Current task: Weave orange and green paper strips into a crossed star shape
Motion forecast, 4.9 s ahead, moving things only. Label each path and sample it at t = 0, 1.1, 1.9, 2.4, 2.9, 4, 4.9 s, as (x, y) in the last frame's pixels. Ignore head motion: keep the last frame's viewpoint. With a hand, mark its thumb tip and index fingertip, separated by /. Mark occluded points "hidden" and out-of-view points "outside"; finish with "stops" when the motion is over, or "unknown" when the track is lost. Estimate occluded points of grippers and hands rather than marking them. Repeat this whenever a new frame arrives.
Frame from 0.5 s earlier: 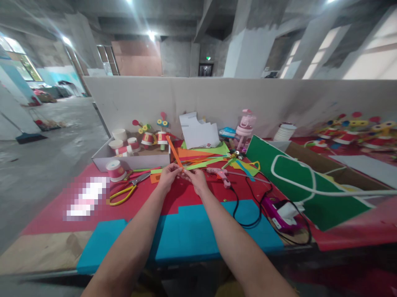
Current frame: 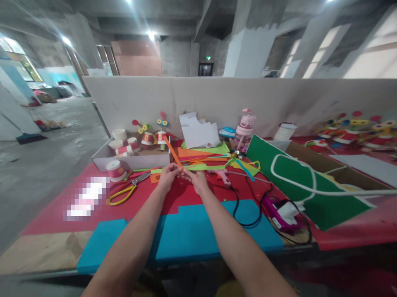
orange paper strip: (174, 153) (177, 152) (178, 151) (178, 151) (195, 149) (193, 151) (193, 152)
lime green paper strip: (203, 167) (202, 166) (183, 178) (170, 183) (169, 161) (165, 164) (165, 164)

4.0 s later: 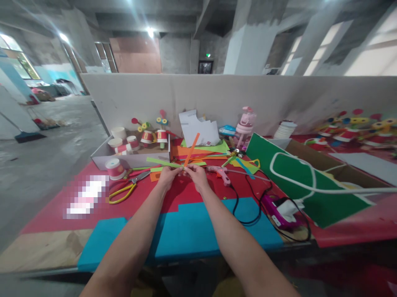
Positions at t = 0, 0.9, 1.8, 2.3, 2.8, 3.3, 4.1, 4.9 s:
orange paper strip: (192, 149) (192, 150) (194, 151) (199, 152) (197, 162) (197, 164) (168, 176) (167, 168)
lime green paper strip: (165, 163) (164, 163) (166, 162) (172, 156) (178, 149) (178, 149) (181, 148) (185, 148)
left hand: (184, 168)/(182, 171) (183, 167)/(182, 169) (182, 165)/(179, 168) (176, 161)/(174, 163) (186, 167)/(184, 169) stops

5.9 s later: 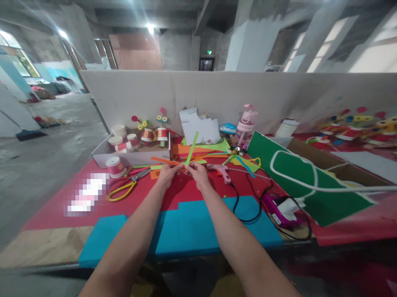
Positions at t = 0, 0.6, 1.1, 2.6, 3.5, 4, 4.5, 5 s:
orange paper strip: (167, 162) (173, 162) (174, 159) (177, 149) (179, 149) (181, 147) (191, 148) (193, 151)
lime green paper strip: (192, 148) (196, 148) (198, 148) (201, 161) (170, 177) (171, 172) (168, 161) (169, 160)
left hand: (184, 164)/(182, 167) (169, 156)/(167, 159) (156, 151)/(157, 154) (186, 166)/(183, 167) (184, 167)/(183, 167) (185, 167)/(185, 165) (184, 165)/(183, 169) (185, 165)/(180, 170)

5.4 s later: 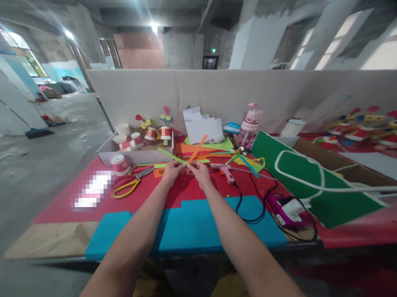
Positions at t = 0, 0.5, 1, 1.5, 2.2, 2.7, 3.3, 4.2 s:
orange paper strip: (198, 149) (198, 151) (199, 151) (202, 154) (200, 158) (200, 160) (199, 161) (175, 172)
lime green paper strip: (173, 157) (173, 157) (173, 156) (178, 153) (179, 150) stops

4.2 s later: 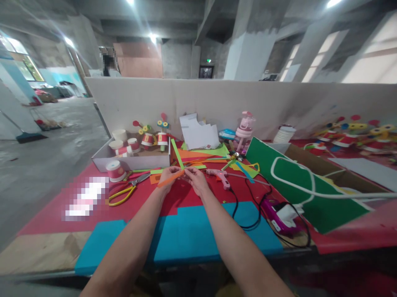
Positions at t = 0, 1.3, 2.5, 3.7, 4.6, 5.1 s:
orange paper strip: (171, 178) (168, 171) (173, 167) (177, 156) stops
lime green paper strip: (177, 154) (186, 152) (193, 153) (200, 164) (199, 163) (184, 175)
left hand: (185, 171)/(182, 172) (184, 169)/(183, 170) (174, 162)/(172, 165) (184, 169)/(182, 171) stops

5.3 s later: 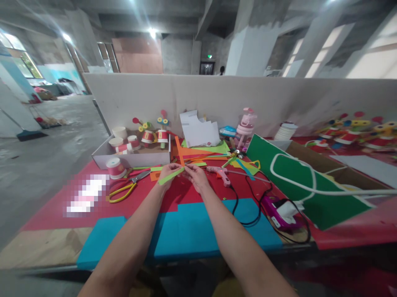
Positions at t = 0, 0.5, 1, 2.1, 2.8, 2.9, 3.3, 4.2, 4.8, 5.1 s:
orange paper strip: (180, 151) (189, 150) (188, 150) (198, 160) (197, 163) (197, 163) (195, 163) (193, 165) (171, 175) (171, 175)
lime green paper strip: (171, 176) (171, 167) (167, 167) (177, 153) stops
right hand: (185, 167)/(186, 166) (189, 164)/(191, 164) (186, 166)/(186, 165) (185, 167)/(187, 167) (184, 167)/(185, 167) (185, 166)/(186, 167) (196, 160)/(198, 165) (189, 165)/(192, 167) (184, 168)/(185, 167) (184, 167)/(184, 166)

